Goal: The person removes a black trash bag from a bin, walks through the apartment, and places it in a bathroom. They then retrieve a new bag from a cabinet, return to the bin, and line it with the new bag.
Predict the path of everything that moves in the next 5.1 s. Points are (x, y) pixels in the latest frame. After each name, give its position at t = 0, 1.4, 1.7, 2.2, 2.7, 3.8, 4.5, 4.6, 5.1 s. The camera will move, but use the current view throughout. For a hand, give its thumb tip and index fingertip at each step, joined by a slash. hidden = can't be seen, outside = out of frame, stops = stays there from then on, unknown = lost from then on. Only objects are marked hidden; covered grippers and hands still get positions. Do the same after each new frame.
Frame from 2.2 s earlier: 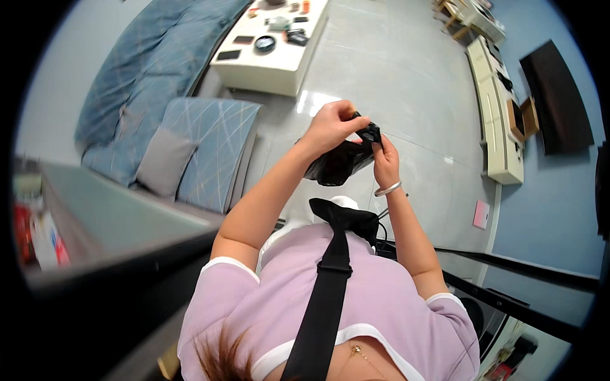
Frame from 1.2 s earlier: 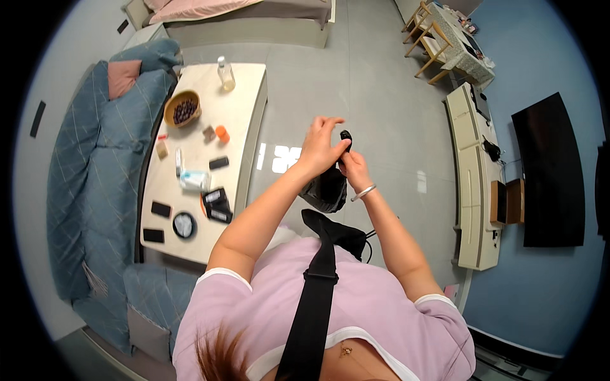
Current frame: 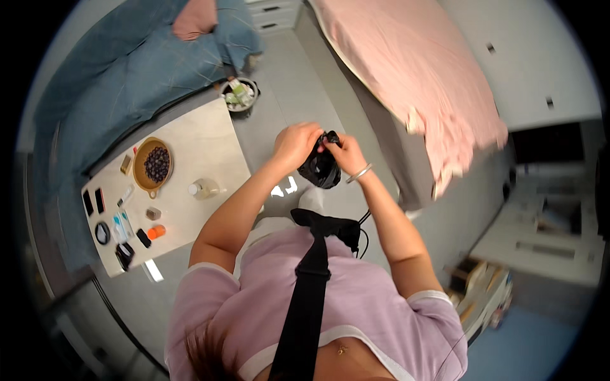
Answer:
small black trash bag: (320, 166) (243, 96) (243, 93) (244, 96) (259, 81) (279, 75) (294, 71) stops
gray bin rim ring: (238, 94) (238, 94) (238, 94) (238, 94) (243, 111) (254, 99) (275, 91) (275, 89) (265, 86)
left hand: (321, 134)/(317, 137) (221, 90)/(218, 93) (233, 75)/(232, 78) (225, 101)/(228, 99) (247, 121)/(248, 129) (251, 104)/(250, 109) (269, 97)/(270, 101) (269, 96)/(271, 101) (264, 93)/(265, 96)
right hand: (327, 142)/(323, 146) (268, 75)/(265, 77) (251, 91)/(245, 90) (254, 82)/(251, 84) (275, 72)/(272, 73) (296, 70)/(293, 70) (312, 68)/(309, 69) stops

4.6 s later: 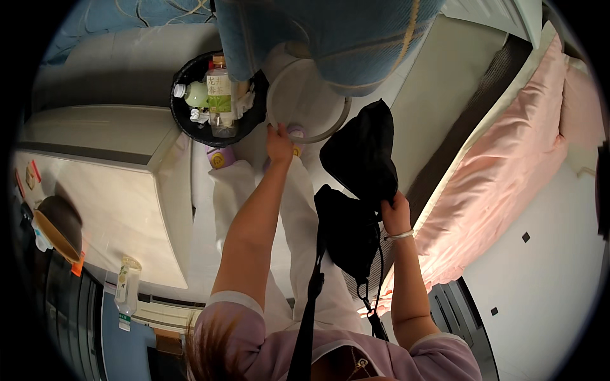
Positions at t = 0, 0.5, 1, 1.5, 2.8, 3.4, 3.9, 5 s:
small black trash bag: (362, 152) (362, 155) (320, 155) (241, 151) (205, 112) (194, 100) (194, 100) (194, 109)
gray bin rim ring: (308, 101) (286, 111) (179, 171) (140, 200) (158, 166) (271, 143) (330, 104) hidden
black trash bag filled with bottles: (219, 99) (219, 99) (219, 99) (219, 99) (219, 99) (219, 99) (219, 99) (180, 103)
left hand: (282, 124)/(280, 126) (265, 152)/(265, 154) (190, 235)/(198, 233) (158, 259)/(169, 254) (163, 235)/(173, 231) (223, 206)/(230, 202) (207, 147)/(211, 143) (207, 154)/(205, 148)
right hand: (384, 201)/(381, 188) (385, 203)/(382, 189) (351, 207)/(346, 189) (281, 210)/(274, 187) (222, 150)/(230, 135) (328, 150)/(328, 149) (361, 126)/(367, 124) (226, 164)/(210, 159)

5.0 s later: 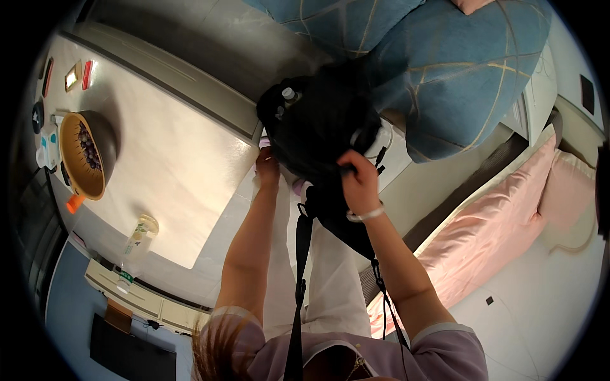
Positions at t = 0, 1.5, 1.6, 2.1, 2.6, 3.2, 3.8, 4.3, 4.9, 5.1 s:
small black trash bag: (326, 122) (344, 163) stops
black trash bag filled with bottles: (284, 103) (308, 120) (307, 119) (315, 121) (373, 146) (370, 161) (406, 240) (441, 338) (410, 308) (401, 289)
left hand: (274, 153)/(274, 148) (253, 85)/(249, 84) (252, 83)/(249, 81) (262, 84)/(253, 87) (314, 152)/(303, 148) (306, 164)/(298, 168) (341, 270)/(329, 269) (373, 346)/(374, 341) (357, 303)/(360, 299) (351, 290)/(354, 286)
right hand: (349, 171)/(341, 163) (404, 172)/(399, 165) (382, 153)/(379, 142) (327, 138)/(320, 141) (310, 165)/(313, 162) (305, 182)/(308, 175) (341, 195)/(323, 190) (377, 298)/(356, 293) (363, 283)/(365, 282) (349, 271)/(351, 271)

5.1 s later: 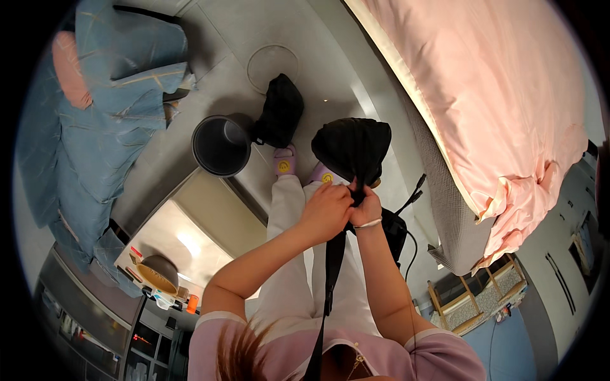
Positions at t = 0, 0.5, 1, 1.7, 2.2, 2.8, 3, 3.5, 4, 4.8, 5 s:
small black trash bag: (279, 111) (284, 106) (292, 119) (401, 214) (446, 308) (481, 314) (499, 307) (546, 269) (577, 236) (594, 190) (597, 179)
black trash bag filled with bottles: (352, 150) (365, 137) (379, 163) (408, 278) (407, 332) (469, 340) (489, 326) (540, 286) (571, 251) (593, 204) (596, 192)
left hand: (348, 210)/(349, 201) (278, 130)/(265, 119) (284, 148)/(286, 138) (398, 265)/(408, 251) (440, 327)/(449, 324) (473, 329)/(478, 324) (493, 320)/(496, 317) (542, 285)/(544, 281) (574, 248)/(577, 246) (594, 202)/(595, 201) (597, 191)/(597, 189)
right hand: (363, 183)/(357, 181) (370, 178)/(366, 181) (387, 203)/(384, 204) (390, 299)/(393, 298) (406, 337)/(409, 338) (471, 338)/(466, 335) (491, 325)/(489, 324) (539, 284)/(539, 284) (574, 249)/(574, 248) (594, 203)/(595, 203) (597, 191)/(598, 191)

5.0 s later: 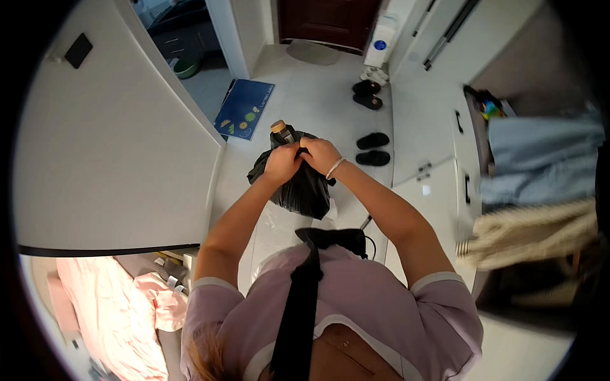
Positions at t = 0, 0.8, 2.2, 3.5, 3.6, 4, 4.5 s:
small black trash bag: (260, 170) (267, 49) (258, 59) hidden hidden hidden hidden
black trash bag filled with bottles: (300, 181) (286, 44) (272, 56) hidden hidden hidden hidden
left hand: (302, 163)/(300, 157) (286, 49)/(287, 48) (259, 63)/(260, 60) (176, 65)/(176, 66) (170, 65)/(170, 66) (144, 75)/(144, 76) (123, 76)/(123, 78)
right hand: (303, 161)/(306, 155) (300, 42)/(301, 38) (280, 47)/(281, 47) (179, 38)/(178, 39) (173, 37)/(172, 37) (146, 44)/(146, 44) (131, 49)/(130, 50)

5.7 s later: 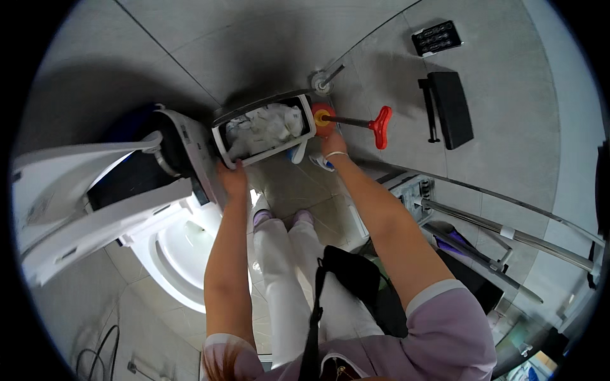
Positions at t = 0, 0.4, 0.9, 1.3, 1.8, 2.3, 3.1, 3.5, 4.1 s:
white and black bin lid: (264, 126) (261, 128) (284, 177) (318, 207) (388, 215) (377, 228) (397, 228) (406, 240) (406, 237)
left hand: (238, 161)/(224, 157) (229, 154)/(221, 153) (241, 211)/(237, 206) (283, 219)/(280, 210) (388, 207)/(374, 195) (374, 201)/(364, 201) (376, 204)/(369, 210) (377, 220)/(368, 221) (362, 221)/(356, 221)
right hand: (323, 140)/(325, 137) (314, 134)/(316, 124) (344, 183)/(347, 173) (373, 236)/(378, 229) (407, 257)/(409, 254) (401, 258)/(399, 253) (451, 251)/(445, 244) (465, 232)/(453, 227) (456, 232)/(450, 232)

